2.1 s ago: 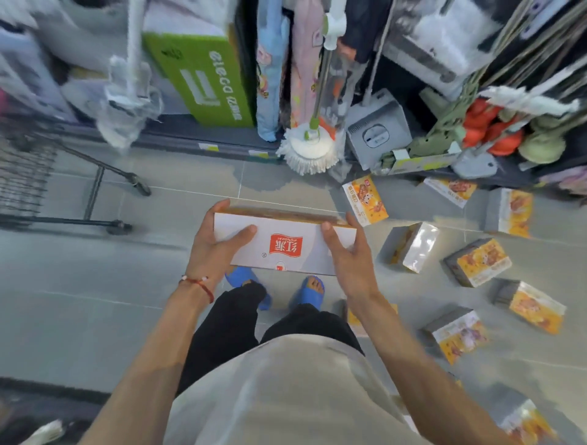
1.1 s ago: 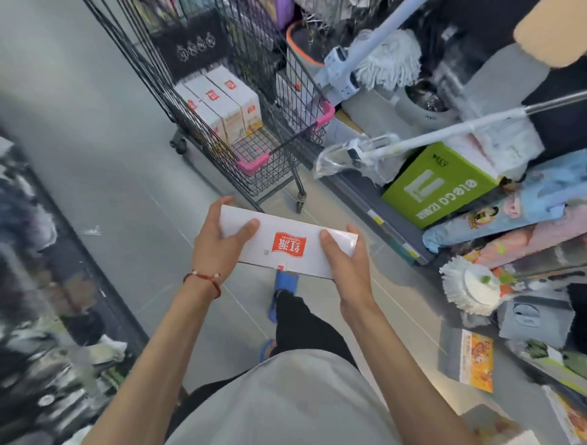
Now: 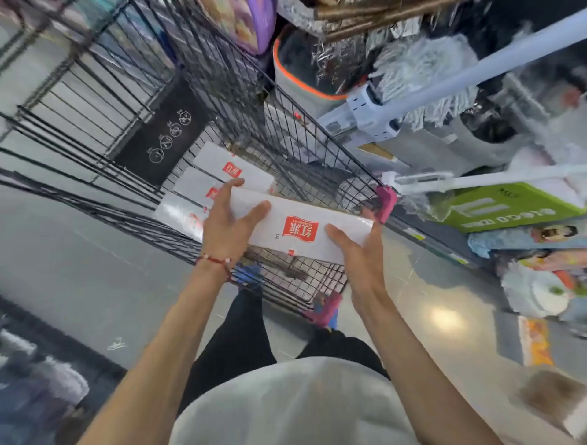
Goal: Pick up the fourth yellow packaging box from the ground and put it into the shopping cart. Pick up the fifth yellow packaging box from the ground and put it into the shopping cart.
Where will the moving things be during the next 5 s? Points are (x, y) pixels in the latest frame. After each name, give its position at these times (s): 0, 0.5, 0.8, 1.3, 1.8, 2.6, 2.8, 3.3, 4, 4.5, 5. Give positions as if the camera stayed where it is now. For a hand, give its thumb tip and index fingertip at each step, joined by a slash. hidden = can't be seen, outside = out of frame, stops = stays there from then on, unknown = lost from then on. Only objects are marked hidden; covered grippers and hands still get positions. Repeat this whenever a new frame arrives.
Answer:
yellow and white snack box: (300, 228) (264, 155) (260, 141) (258, 151) (252, 148) (252, 148) (252, 148) (252, 148) hidden hidden hidden
left hand: (266, 202)/(247, 182) (239, 124)/(229, 117) (239, 116)/(232, 111) (244, 128)/(232, 124) (228, 139)/(220, 138) (241, 183)/(242, 171) (265, 214)/(273, 205) (376, 423)/(389, 416) outside outside outside
right hand: (328, 226)/(359, 208) (275, 165)/(302, 158) (271, 152)/(293, 146) (269, 160)/(286, 157) (264, 162)/(280, 159) (285, 210)/(289, 200) (304, 254)/(310, 245) outside outside outside outside

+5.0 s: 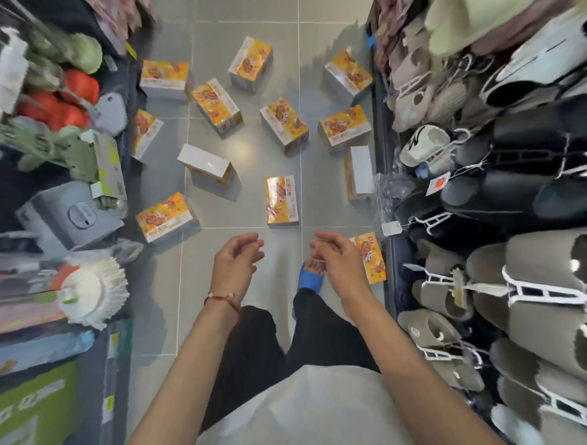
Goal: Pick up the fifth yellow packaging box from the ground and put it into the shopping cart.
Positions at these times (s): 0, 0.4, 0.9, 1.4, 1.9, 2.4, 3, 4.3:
yellow and white snack box: (282, 200) (282, 200) (282, 200) (282, 200) (282, 200) (283, 203) (263, 199) (190, 263)
left hand: (255, 242)/(259, 235) (242, 173)/(244, 171) (252, 177)/(254, 178) (263, 194)/(260, 188) (271, 203)/(272, 215) (265, 215)/(270, 216) (237, 215)/(233, 219) (150, 328)/(139, 350)
right hand: (319, 246)/(314, 234) (308, 180)/(308, 176) (289, 175)/(287, 176) (290, 168)/(295, 173) (277, 172)/(279, 171) (263, 178)/(273, 184) (258, 171)/(268, 168) (169, 232)/(154, 207)

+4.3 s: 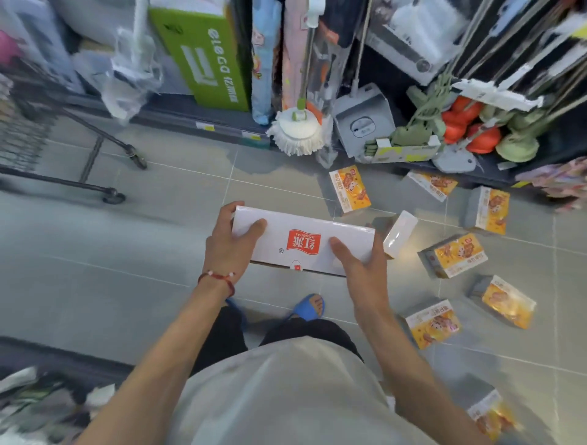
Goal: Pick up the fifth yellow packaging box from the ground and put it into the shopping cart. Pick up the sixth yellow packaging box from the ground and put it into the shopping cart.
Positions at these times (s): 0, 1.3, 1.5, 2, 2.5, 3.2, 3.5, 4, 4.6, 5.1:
yellow and white snack box: (304, 241) outside outside outside outside outside outside outside stops
left hand: (258, 217)/(243, 203) outside outside outside outside outside outside outside outside outside
right hand: (334, 240)/(359, 225) outside outside outside outside outside outside outside outside outside

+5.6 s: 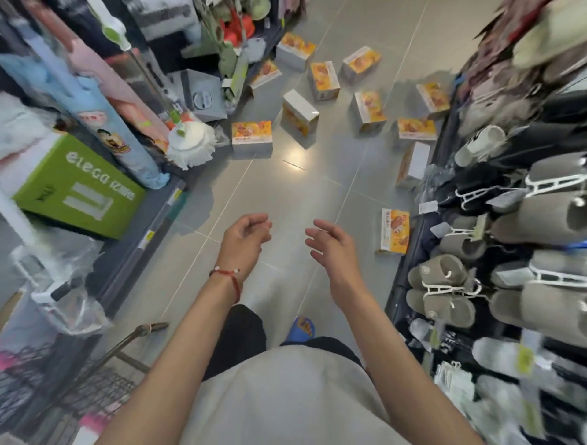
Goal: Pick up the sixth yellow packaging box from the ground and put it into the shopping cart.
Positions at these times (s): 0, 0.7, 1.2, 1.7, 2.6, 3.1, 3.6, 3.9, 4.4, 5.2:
yellow and white snack box: (300, 113) (300, 113) (300, 113) (300, 113) (300, 116) (304, 110) (305, 62) (304, 35) (316, 6) (280, 83)
left hand: (267, 224)/(269, 217) (283, 64)/(286, 64) (306, 18)/(308, 20) (310, 28)/(311, 29) (299, 90)/(290, 95) (298, 88)/(294, 96) (288, 41)/(286, 45) (287, 7)/(279, 24) outside (239, 82)/(253, 82)
right hand: (312, 232)/(311, 224) (325, 71)/(324, 69) (346, 25)/(346, 28) (340, 40)/(338, 43) (320, 115)/(314, 125) (320, 103)/(314, 114) (321, 55)/(329, 65) (324, 32)/(329, 32) outside (273, 18)/(270, 49)

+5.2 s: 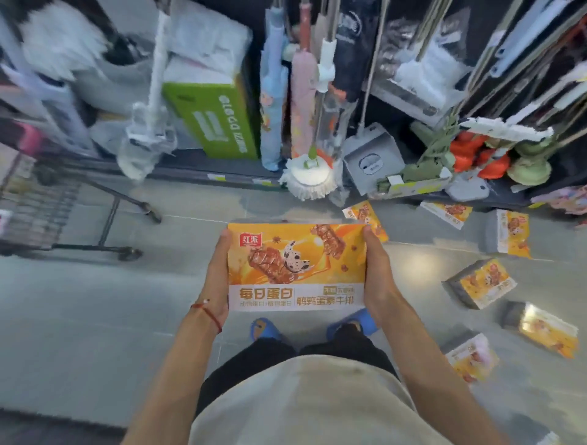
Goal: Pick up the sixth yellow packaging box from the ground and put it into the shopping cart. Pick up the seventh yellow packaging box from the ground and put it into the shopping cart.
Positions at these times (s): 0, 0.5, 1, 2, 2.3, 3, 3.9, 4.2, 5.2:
yellow and white snack box: (296, 266) (109, 295) outside outside outside outside outside stops
left hand: (228, 231)/(262, 240) outside/(50, 296) outside outside outside outside outside outside (1, 247)/(19, 244)
right hand: (366, 229)/(332, 239) (153, 227)/(137, 254) outside outside outside outside outside/(17, 194) outside (21, 303)/(38, 296)

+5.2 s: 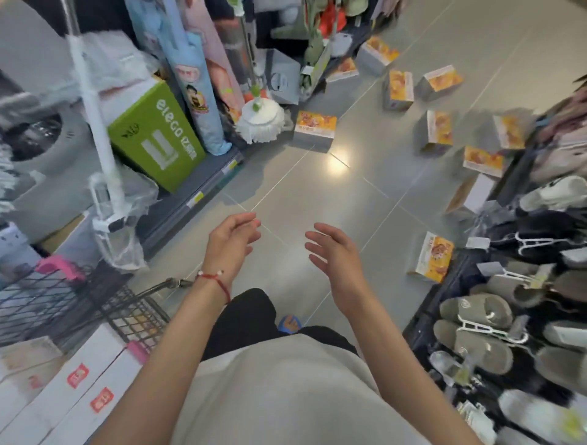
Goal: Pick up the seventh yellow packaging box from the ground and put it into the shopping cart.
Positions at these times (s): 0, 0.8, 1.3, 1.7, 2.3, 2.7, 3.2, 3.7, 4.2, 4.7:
yellow and white snack box: (316, 129) (316, 129) (316, 129) (316, 129) (316, 129) (315, 128) (329, 119) (356, 84) (383, 37) (359, 35)
left hand: (257, 223)/(259, 215) (326, 51)/(331, 48) (346, 30)/(351, 28) (335, 68)/(337, 67) (309, 117)/(299, 118) (310, 118)/(303, 123) (321, 108)/(316, 112) (339, 62)/(341, 74) (357, 9)/(364, 19) (329, 22)/(317, 37)
right hand: (313, 236)/(311, 226) (372, 64)/(371, 61) (386, 30)/(384, 32) (364, 67)/(362, 70) (337, 121)/(338, 124) (330, 124)/(329, 127) (344, 104)/(345, 119) (380, 55)/(377, 81) (416, 11)/(417, 24) outside

